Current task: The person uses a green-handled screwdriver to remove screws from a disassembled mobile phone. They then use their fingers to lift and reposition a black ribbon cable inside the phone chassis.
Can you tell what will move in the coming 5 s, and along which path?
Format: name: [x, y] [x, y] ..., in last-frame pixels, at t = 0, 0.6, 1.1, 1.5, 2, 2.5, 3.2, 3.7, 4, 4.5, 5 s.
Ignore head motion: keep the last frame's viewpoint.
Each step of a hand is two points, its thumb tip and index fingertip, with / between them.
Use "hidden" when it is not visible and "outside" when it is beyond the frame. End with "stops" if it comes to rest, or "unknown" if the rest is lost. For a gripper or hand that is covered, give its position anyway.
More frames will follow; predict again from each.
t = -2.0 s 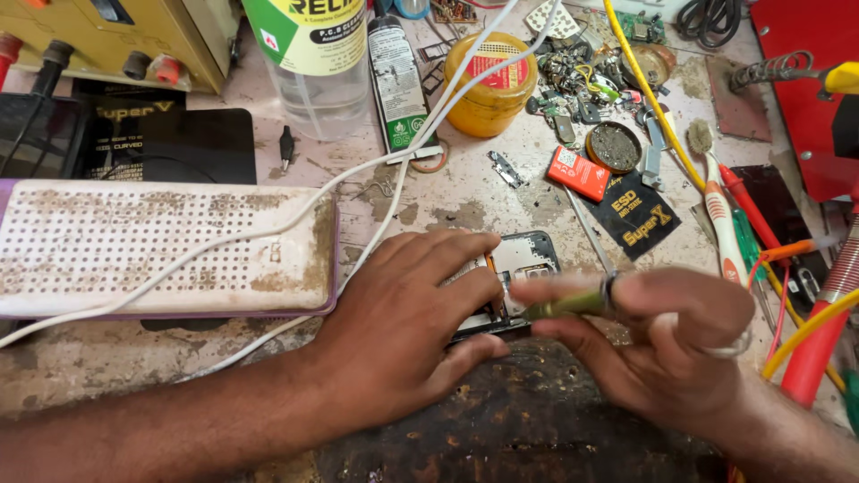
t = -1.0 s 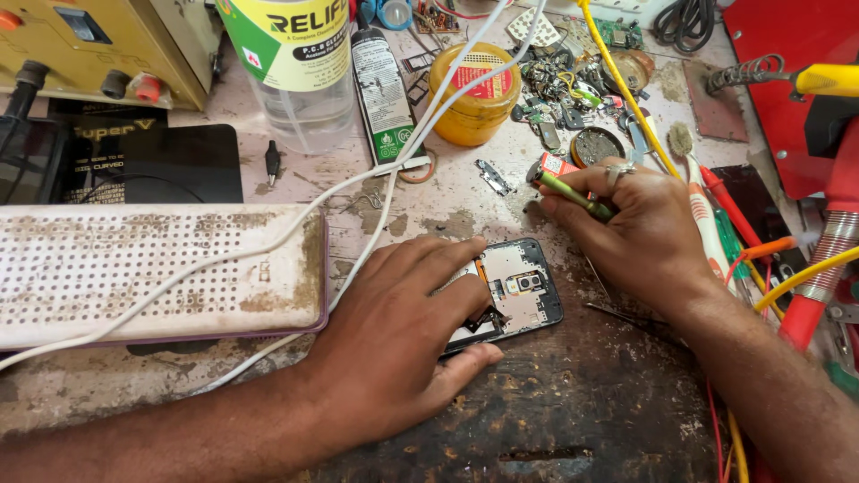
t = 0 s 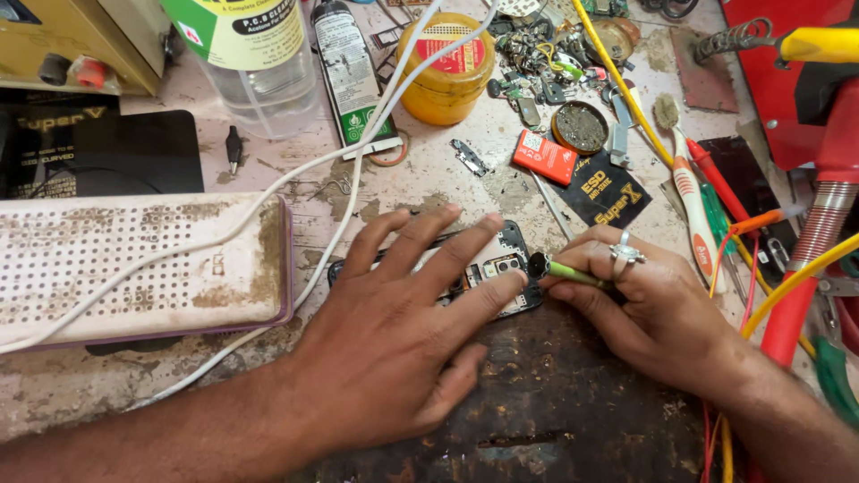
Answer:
green-handled screwdriver: [574, 275] [560, 310] [659, 276] [628, 290] [615, 293] [623, 338] outside hidden hidden hidden hidden
disassembled mobile phone: [438, 278] [423, 303] [432, 314] [436, 304] [434, 305] [444, 339] outside outside hidden hidden hidden
left hand: [471, 356]/[509, 278] [482, 398]/[511, 338] [487, 404]/[523, 342] [485, 390]/[515, 333] [476, 390]/[512, 331] [490, 430]/[532, 367] outside unknown
right hand: [558, 293]/[550, 285] [554, 320]/[542, 295] [633, 296]/[683, 229] [602, 306]/[615, 282] [592, 307]/[619, 274] [605, 364]/[686, 332] outside unknown

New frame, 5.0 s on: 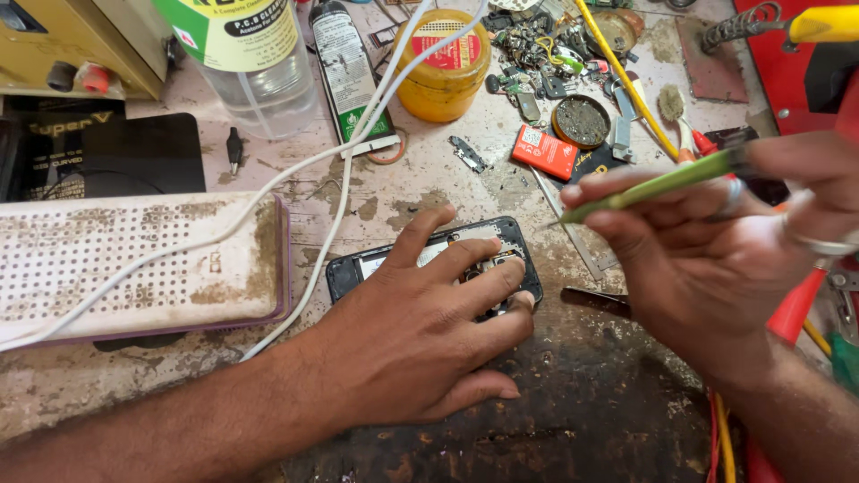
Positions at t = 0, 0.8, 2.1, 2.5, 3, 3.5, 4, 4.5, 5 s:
green-handled screwdriver: [655, 188] [823, 207] hidden [725, 174] [758, 160] [665, 147] [641, 33] [507, 50] [481, 57]
disassembled mobile phone: [434, 280] [525, 354] hidden [510, 321] [499, 326] [478, 298] [412, 241] [385, 215] [377, 212]
left hand: [511, 402]/[518, 324] outside/[678, 431] unknown
right hand: [589, 224]/[619, 181] [742, 249]/outside unknown

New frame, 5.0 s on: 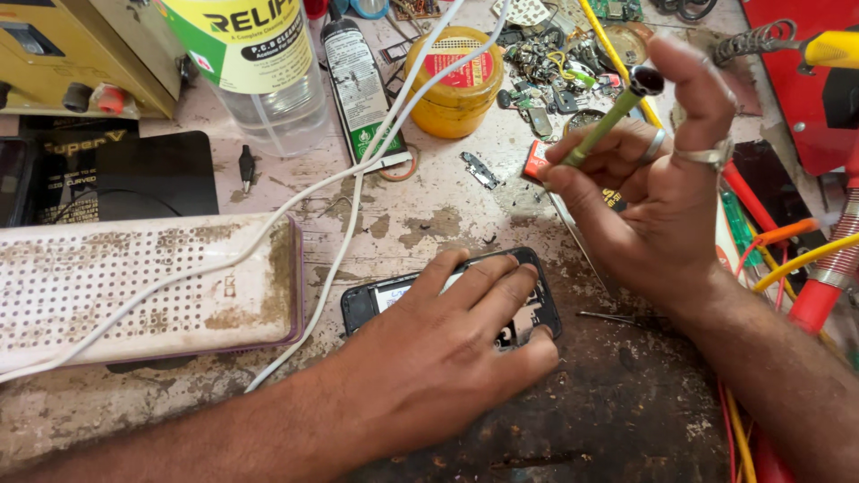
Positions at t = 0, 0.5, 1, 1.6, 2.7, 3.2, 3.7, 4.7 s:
green-handled screwdriver: [599, 131] [528, 205] [547, 262] [617, 183] [574, 204] [570, 201] [594, 201] [635, 206]
disassembled mobile phone: [451, 311] [445, 336] [438, 329] [439, 327] [431, 316] [434, 312] [453, 313] [478, 324]
left hand: [511, 368]/[533, 338] [501, 395]/[534, 367] [485, 380]/[522, 366] [491, 385]/[523, 365] [488, 373]/[517, 354] [492, 361]/[520, 350] [505, 379]/[544, 341] [538, 395]/[580, 367]
right hand: [558, 175]/[638, 78] [509, 217]/[518, 200] [540, 274]/[536, 261] [610, 215]/[589, 182] [558, 238]/[631, 158] [555, 238]/[620, 160] [576, 235]/[648, 157] [611, 248]/[708, 166]

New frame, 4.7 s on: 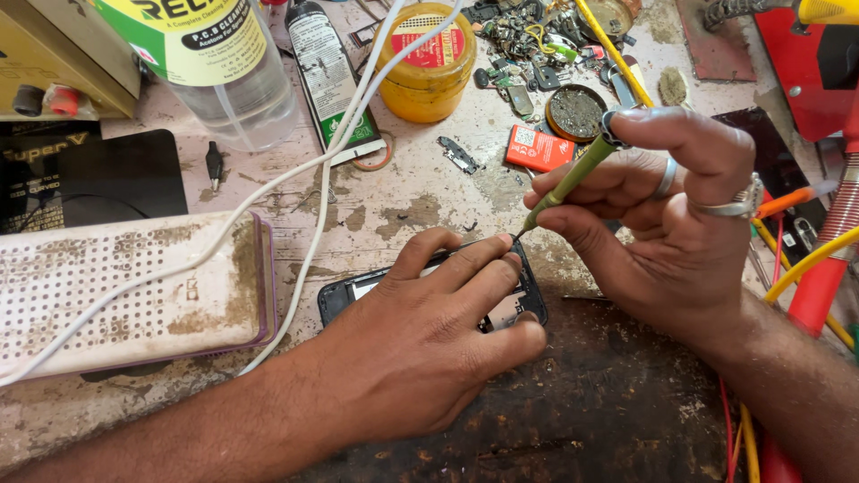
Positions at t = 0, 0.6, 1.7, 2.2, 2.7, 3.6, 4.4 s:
green-handled screwdriver: [570, 178] [570, 200] [538, 214] [594, 177] [579, 183] hidden [462, 162]
disassembled mobile phone: [432, 301] [430, 309] [416, 315] [422, 331] [425, 311] [405, 358] [389, 329]
left hand: [490, 365]/[527, 337] [487, 374]/[514, 346] [475, 383]/[500, 356] [465, 408]/[493, 325] [457, 373]/[441, 236] [407, 466]/[418, 296] [426, 399]/[426, 275]
right hand: [556, 221]/[630, 135] [535, 252]/[585, 160] [519, 250]/[581, 176] [575, 190]/[578, 169] [554, 196]/[563, 155] [500, 303]/[454, 249] [446, 170]/[454, 152]

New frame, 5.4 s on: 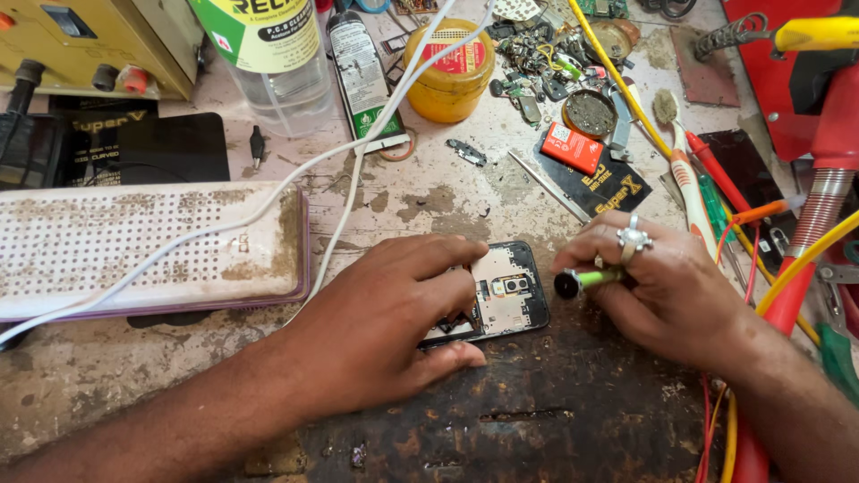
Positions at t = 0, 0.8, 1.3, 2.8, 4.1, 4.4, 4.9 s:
green-handled screwdriver: [595, 278] [618, 254] [595, 246] [556, 247] [541, 298] [613, 227] [577, 262]
black ribbon cable: [454, 322] [435, 319] [450, 318] hidden hidden hidden hidden
left hand: [476, 368]/[455, 314] [458, 325]/[454, 302] [476, 355]/[480, 308] [513, 396]/[514, 306] [481, 394]/[490, 324] [481, 375]/[504, 318] [478, 364]/[507, 319]
right hand: [587, 275]/[567, 261] [587, 257]/[583, 244] [577, 258]/[577, 252] [546, 261]/[543, 255] [542, 311]/[522, 295] [579, 260]/[577, 220] [575, 291]/[628, 223]

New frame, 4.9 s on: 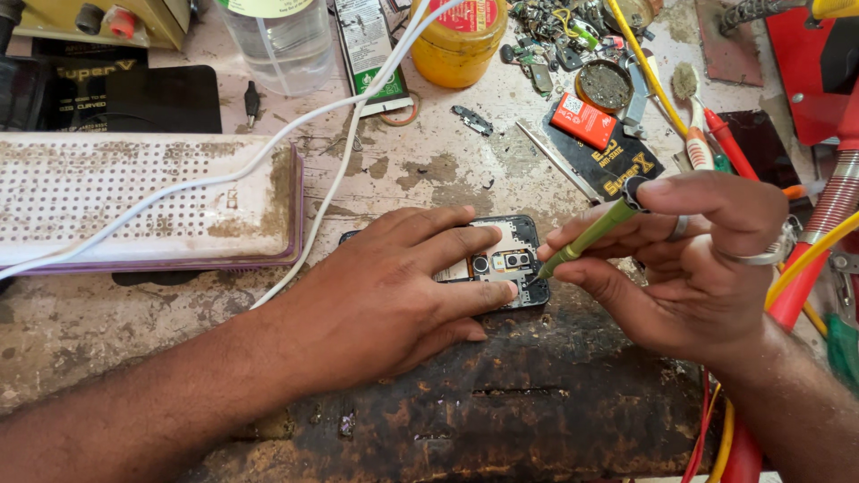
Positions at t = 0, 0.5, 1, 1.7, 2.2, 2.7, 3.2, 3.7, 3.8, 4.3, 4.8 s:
green-handled screwdriver: [588, 236] [584, 254] [581, 243] [593, 253] [584, 259] [579, 270] [525, 89] [503, 103] [490, 105] [478, 97] [514, 136]
disassembled mobile phone: [443, 267] [444, 265] [444, 259] [445, 254] [444, 255] [443, 258] [430, 261] [421, 265] [422, 266] [418, 266] [411, 268]
left hand: [473, 342]/[507, 295] [472, 341]/[508, 293] [473, 333]/[507, 286] [479, 330]/[511, 280] [475, 332]/[510, 281] [475, 332]/[509, 281] [464, 344]/[497, 292] [453, 347]/[488, 292] [451, 346]/[487, 294] [447, 346]/[483, 295] [444, 346]/[473, 295]
right hand: [584, 269]/[649, 192] [592, 291]/[630, 236] [560, 300]/[632, 236] [573, 289]/[671, 234] [587, 294]/[621, 253] [585, 261]/[561, 223] [503, 127]/[507, 116] [486, 119]/[499, 105] [473, 115]/[475, 104] [458, 121]/[469, 100] [507, 159]/[521, 163]

